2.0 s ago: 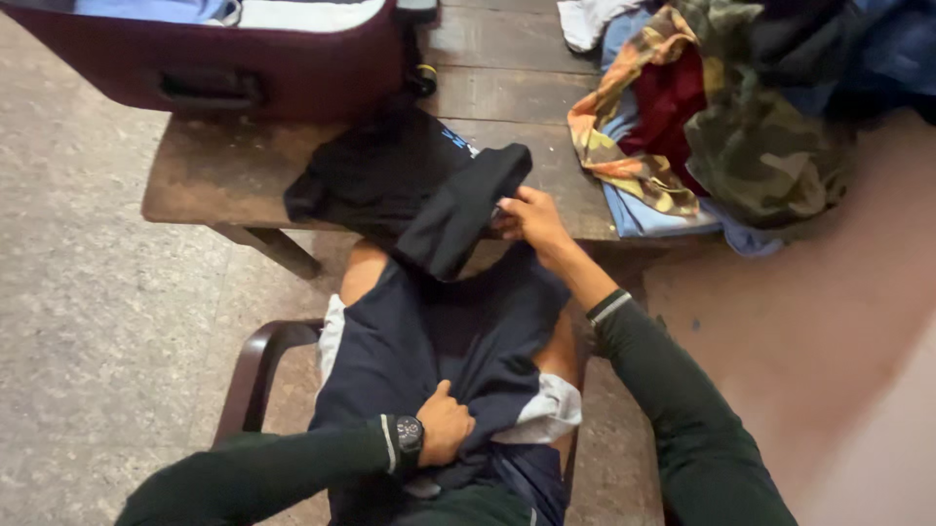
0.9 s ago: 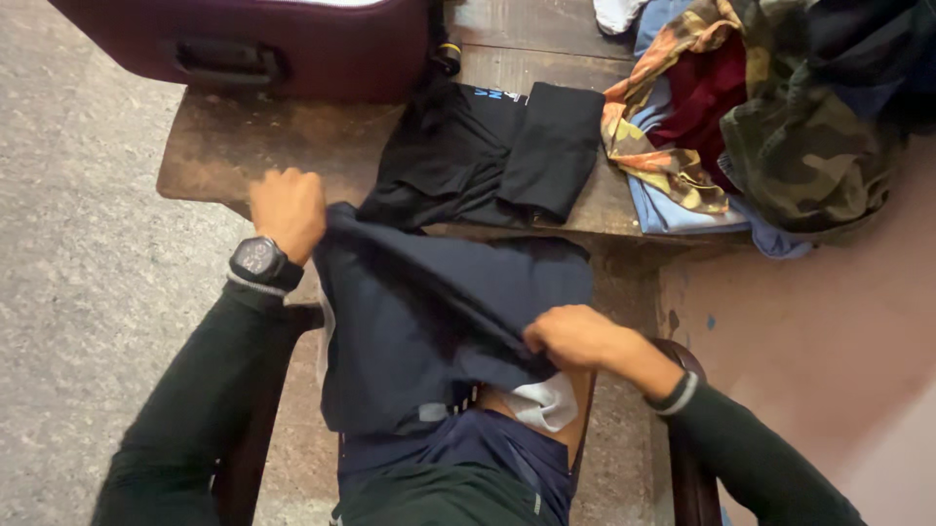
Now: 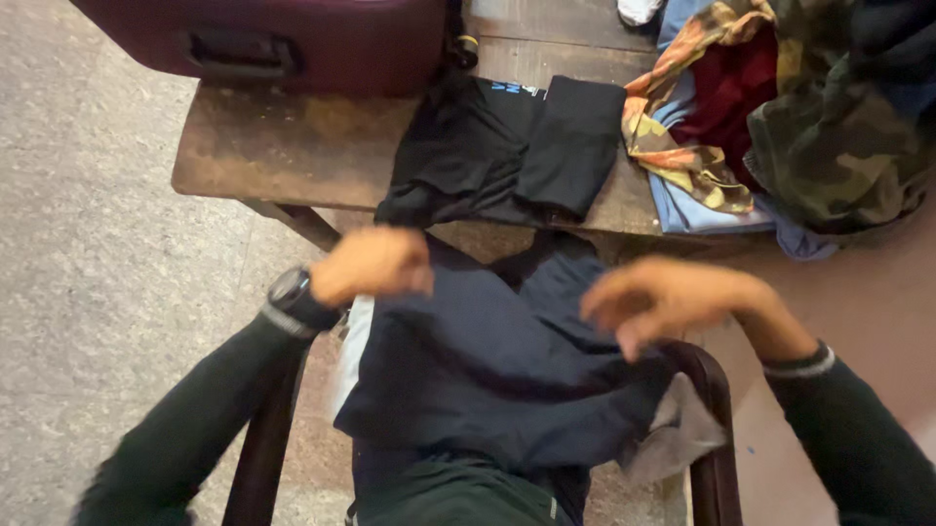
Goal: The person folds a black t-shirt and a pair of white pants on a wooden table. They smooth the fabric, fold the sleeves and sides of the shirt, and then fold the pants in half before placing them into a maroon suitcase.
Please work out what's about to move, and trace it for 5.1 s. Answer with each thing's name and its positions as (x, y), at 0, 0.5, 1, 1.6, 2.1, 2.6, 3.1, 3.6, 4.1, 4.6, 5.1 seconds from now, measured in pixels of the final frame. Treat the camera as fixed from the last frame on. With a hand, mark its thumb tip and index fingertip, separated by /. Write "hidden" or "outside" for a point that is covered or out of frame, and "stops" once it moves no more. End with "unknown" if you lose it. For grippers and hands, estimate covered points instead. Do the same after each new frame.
black t-shirt: (500, 152) (506, 148) (483, 140) (462, 146) (438, 144) stops
left hand: (430, 287)/(417, 269) (437, 168)/(418, 151) (387, 149)/(379, 104) (410, 158)/(406, 134) (415, 158)/(406, 134) (448, 142)/(448, 128) (469, 154)/(470, 150) (493, 205)/(489, 201) (492, 237)/(481, 232) (490, 237)/(482, 232) (446, 183)/(437, 146)
right hand: (630, 352)/(584, 312) (532, 199)/(543, 167) (625, 152)/(644, 136) (546, 184)/(562, 146) (423, 240)/(423, 220) (410, 243)/(414, 224) (446, 284)/(443, 269) (437, 287)/(438, 279) (414, 291)/(403, 277) (418, 286)/(414, 279) (517, 204)/(526, 159)

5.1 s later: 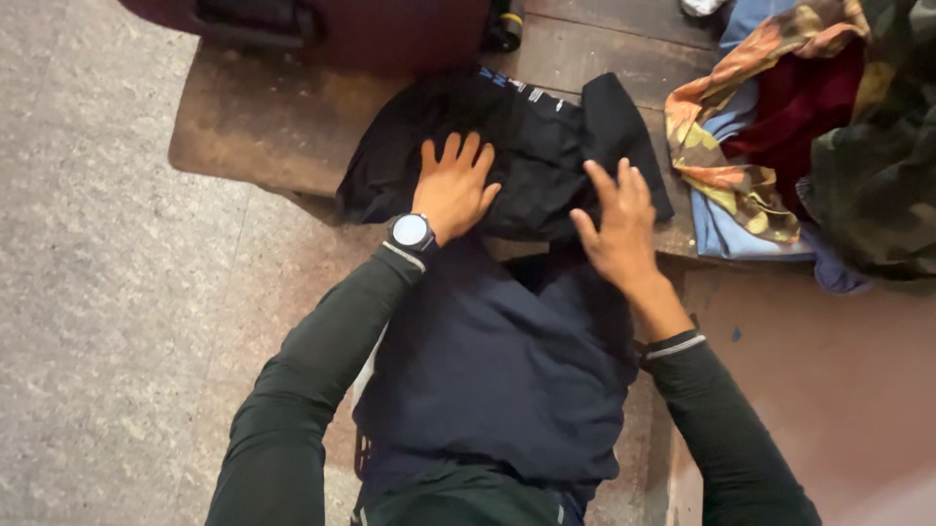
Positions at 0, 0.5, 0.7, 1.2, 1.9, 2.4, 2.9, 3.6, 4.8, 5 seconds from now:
black t-shirt: (512, 153) (518, 157) (543, 160) (552, 158) (541, 150) (543, 151) (535, 156) (513, 161) stops
left hand: (497, 186)/(490, 143) (497, 191)/(487, 154) (499, 188)/(489, 151) (495, 172)/(470, 130) (401, 130)/(372, 108) (368, 99)/(369, 83) (467, 157)/(440, 139) (497, 176)/(491, 141) (500, 192)/(491, 163) (500, 193)/(493, 164)
right hand: (576, 214)/(593, 165) (603, 199)/(624, 164) (719, 164)/(773, 132) (601, 207)/(626, 160) (600, 215)/(626, 174) (600, 213)/(628, 170) (597, 217)/(624, 175) (572, 221)/(582, 193) (571, 227)/(586, 183) (570, 228)/(585, 184)

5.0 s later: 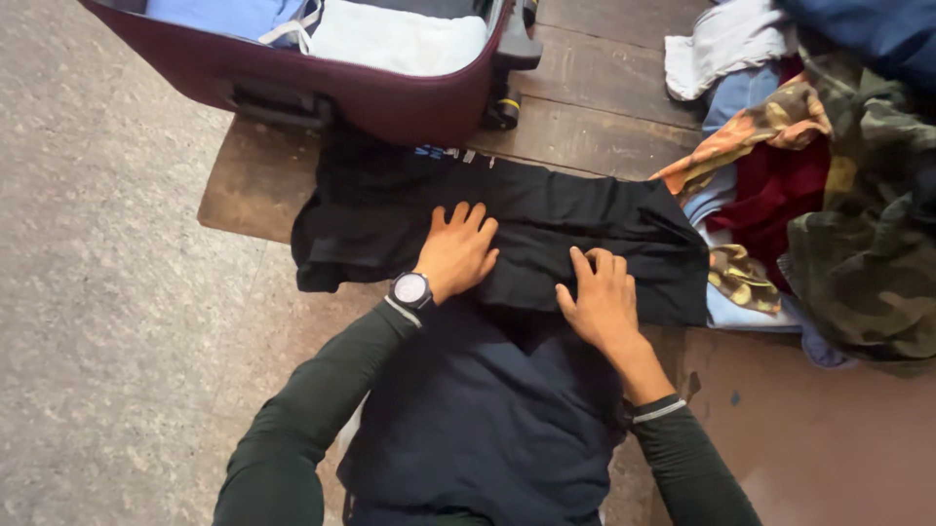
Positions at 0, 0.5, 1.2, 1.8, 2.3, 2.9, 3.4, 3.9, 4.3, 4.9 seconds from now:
black t-shirt: (505, 231) (512, 226) (519, 228) (503, 243) (505, 260) (496, 250) stops
left hand: (495, 254)/(489, 227) (516, 277)/(503, 262) (498, 294)/(495, 288) (421, 333)/(421, 330) (457, 289)/(444, 261) (455, 333)/(462, 320) (473, 274)/(468, 273) (475, 217)/(459, 225) (481, 240)/(462, 195) (481, 239)/(462, 196)
right hand: (560, 288)/(575, 248) (668, 251)/(710, 221) (703, 260)/(706, 252) (714, 263)/(721, 262) (718, 271)/(721, 271) (539, 301)/(543, 300) (563, 282)/(565, 281) (595, 261)/(622, 225) stops

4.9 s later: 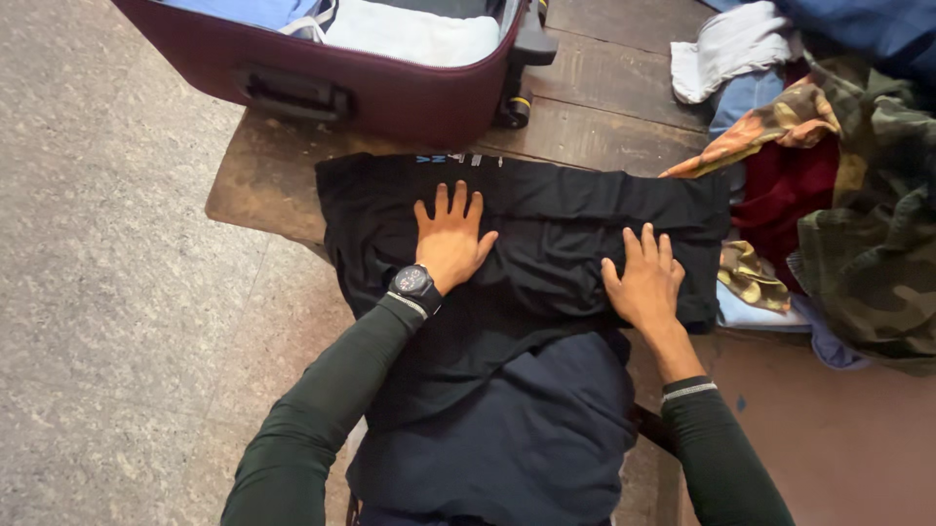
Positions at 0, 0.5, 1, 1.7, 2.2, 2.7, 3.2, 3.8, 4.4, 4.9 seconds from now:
black t-shirt: (509, 251) (509, 251) (507, 255) (497, 262) (500, 266) (513, 270) (516, 273) (507, 277) (493, 279) (488, 276)
left hand: (494, 235)/(476, 192) (495, 235)/(477, 192) (483, 235)/(476, 198) (484, 228)/(475, 206) (526, 279)/(532, 235) (515, 265)/(524, 233) (509, 259)/(507, 219) (473, 219)/(479, 192) (401, 146)/(396, 139) (471, 174)/(467, 171)
right hand: (606, 263)/(630, 227) (605, 264)/(630, 229) (596, 276)/(616, 241) (616, 275)/(631, 259) (565, 289)/(577, 254) (568, 288)/(574, 253) (619, 265)/(634, 239) (660, 262)/(679, 241) (626, 269)/(624, 268) (642, 298)/(637, 295)

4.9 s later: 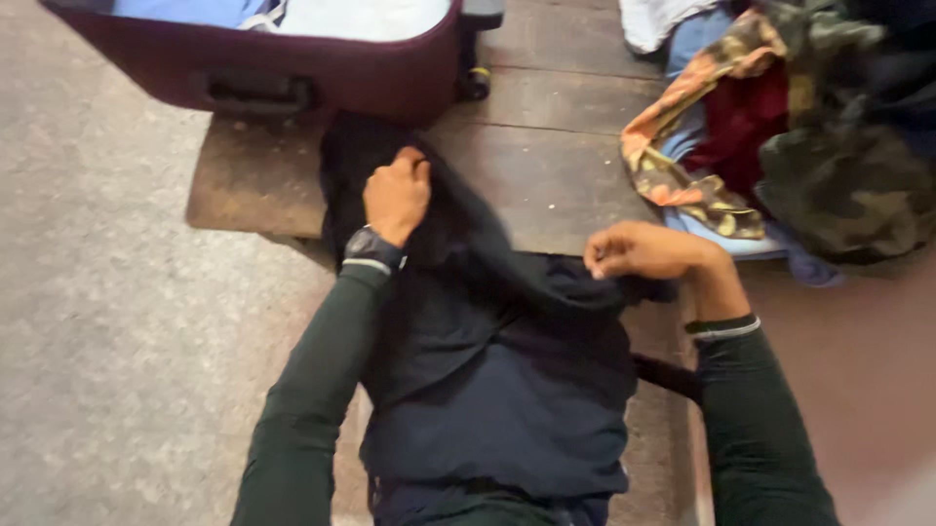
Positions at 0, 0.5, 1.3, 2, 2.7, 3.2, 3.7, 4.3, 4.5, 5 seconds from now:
black t-shirt: (453, 256) (479, 217) (474, 212) (465, 240) (473, 207) (475, 214) (473, 212) (468, 211) (476, 220) (456, 215)
left hand: (423, 157)/(419, 156) (434, 189)/(399, 143) (431, 182)/(408, 147) (450, 205)/(432, 205) (422, 174)/(397, 137) (459, 206)/(438, 165) (462, 209)/(449, 172) (468, 212)/(453, 168) (473, 216)/(454, 169) (355, 159)/(331, 127)
right hand: (604, 255)/(600, 253) (575, 220)/(588, 183) (581, 199)/(594, 159) (568, 197)/(582, 167) (593, 208)/(619, 169) (592, 202)/(621, 170) (542, 167)/(551, 129) (496, 226)/(500, 179) (532, 198)/(547, 154) (537, 228)/(547, 183)

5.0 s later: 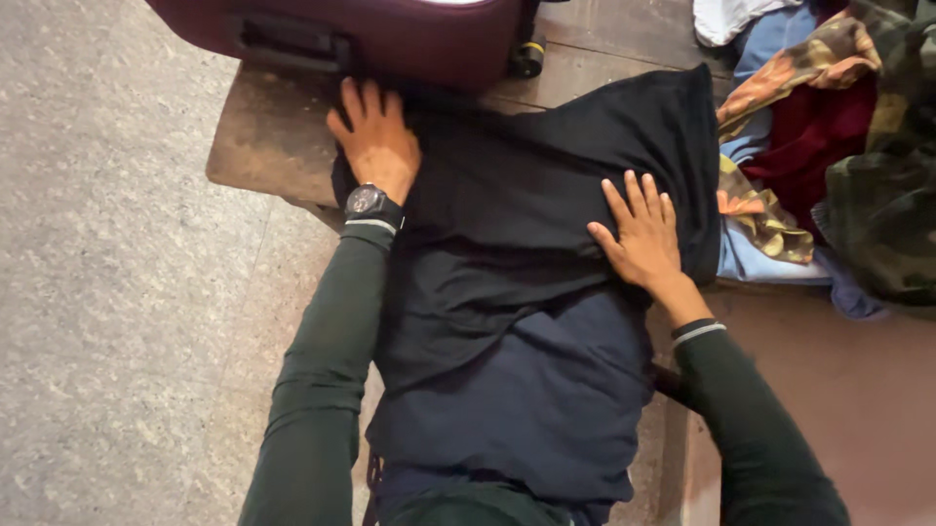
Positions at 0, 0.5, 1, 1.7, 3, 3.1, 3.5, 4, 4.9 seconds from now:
black t-shirt: (515, 207) (524, 209) (524, 209) (524, 209) (524, 209) (524, 209) (524, 209) (539, 212) (544, 220)
navy garment with light gray sleeves: (512, 394) (512, 394) (512, 394) (512, 394) (512, 394) (512, 394) (512, 394) (512, 394) (525, 411)
left hand: (409, 134)/(390, 96) (466, 170)/(465, 164) (474, 194)/(476, 189) (482, 189)/(483, 183) (290, 126)/(275, 132) (289, 148)/(247, 133) (453, 153)/(445, 153) (522, 222)/(506, 172) (536, 233)/(512, 180)

